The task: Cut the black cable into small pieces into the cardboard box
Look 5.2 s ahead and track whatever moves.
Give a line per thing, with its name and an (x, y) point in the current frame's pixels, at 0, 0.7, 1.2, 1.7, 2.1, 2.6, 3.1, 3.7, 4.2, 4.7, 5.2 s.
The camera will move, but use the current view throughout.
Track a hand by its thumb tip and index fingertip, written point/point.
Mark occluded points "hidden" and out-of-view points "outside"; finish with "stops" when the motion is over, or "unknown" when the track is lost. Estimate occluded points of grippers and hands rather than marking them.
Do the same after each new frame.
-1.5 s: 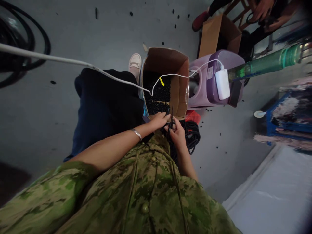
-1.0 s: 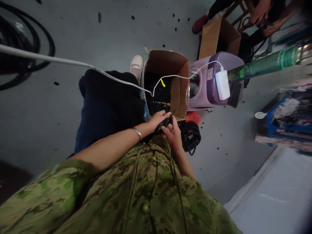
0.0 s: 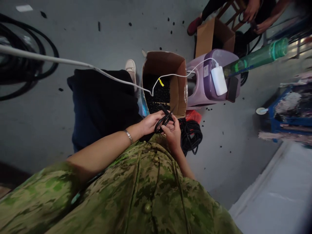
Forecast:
black scissors: (165, 120) (164, 120) (164, 119) (168, 124) (169, 121) stops
black cable: (164, 110) (168, 113) (180, 115) (174, 115) (178, 113) (181, 116) (181, 115) (179, 116) stops
left hand: (166, 119)/(171, 113) (172, 119)/(171, 117) (172, 119)/(171, 116) (170, 125)/(172, 121) (169, 122)/(166, 116) (168, 122)/(167, 121) (167, 125)/(168, 122) stops
right hand: (163, 126)/(170, 115) (175, 119)/(174, 117) (181, 119)/(179, 118) (170, 119)/(170, 118) (172, 116)/(173, 115) (181, 120)/(180, 119) (182, 119)/(181, 115) (179, 119)/(178, 115) (179, 117)/(178, 117) stops

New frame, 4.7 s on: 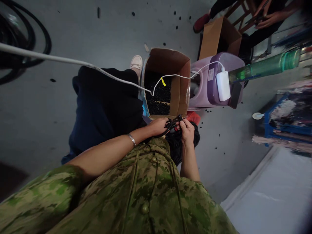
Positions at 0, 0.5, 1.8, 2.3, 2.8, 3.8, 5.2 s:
black cable: (180, 119) (180, 119) (178, 119) (177, 118) (175, 118) (175, 117) (174, 114)
right hand: (180, 120)/(177, 121) (179, 120)/(177, 122) (177, 119)/(174, 123) (177, 119)/(174, 120) (175, 120)/(172, 120) (176, 118)/(173, 117) (173, 114)/(172, 113)

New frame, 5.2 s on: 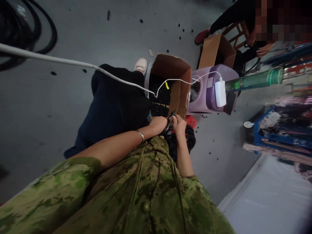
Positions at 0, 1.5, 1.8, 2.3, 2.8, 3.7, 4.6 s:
black cable: (174, 116) (178, 115) (180, 116) (179, 116) (180, 117) (179, 119) (176, 119)
right hand: (173, 116)/(172, 115) (177, 116)/(175, 114) (178, 118)/(179, 114) (178, 117)/(179, 116) (179, 118)/(179, 117) (181, 118)/(179, 121) (177, 119)/(177, 123)

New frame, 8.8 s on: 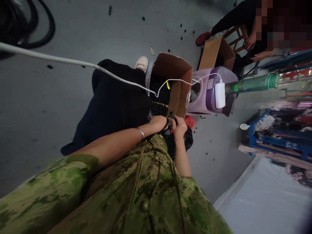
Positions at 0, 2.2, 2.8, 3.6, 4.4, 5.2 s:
right hand: (173, 119)/(173, 115) (176, 120)/(175, 118) (176, 119)/(174, 117) (172, 120)/(172, 118) (179, 119)/(175, 123) (174, 120)/(174, 119)

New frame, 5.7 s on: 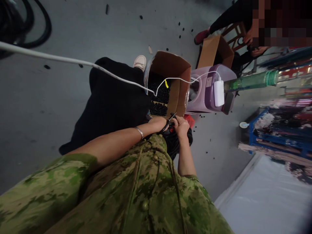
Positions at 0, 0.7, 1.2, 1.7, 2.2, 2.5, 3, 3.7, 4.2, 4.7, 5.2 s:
right hand: (174, 117)/(175, 117) (172, 118)/(174, 118) (173, 118)/(173, 117) (175, 118)/(173, 122) (178, 120)/(174, 123) (177, 117)/(174, 122) (180, 117)/(179, 116) (177, 117)/(177, 124) (178, 117)/(175, 118) (175, 120)/(174, 120) (175, 119)/(174, 118)

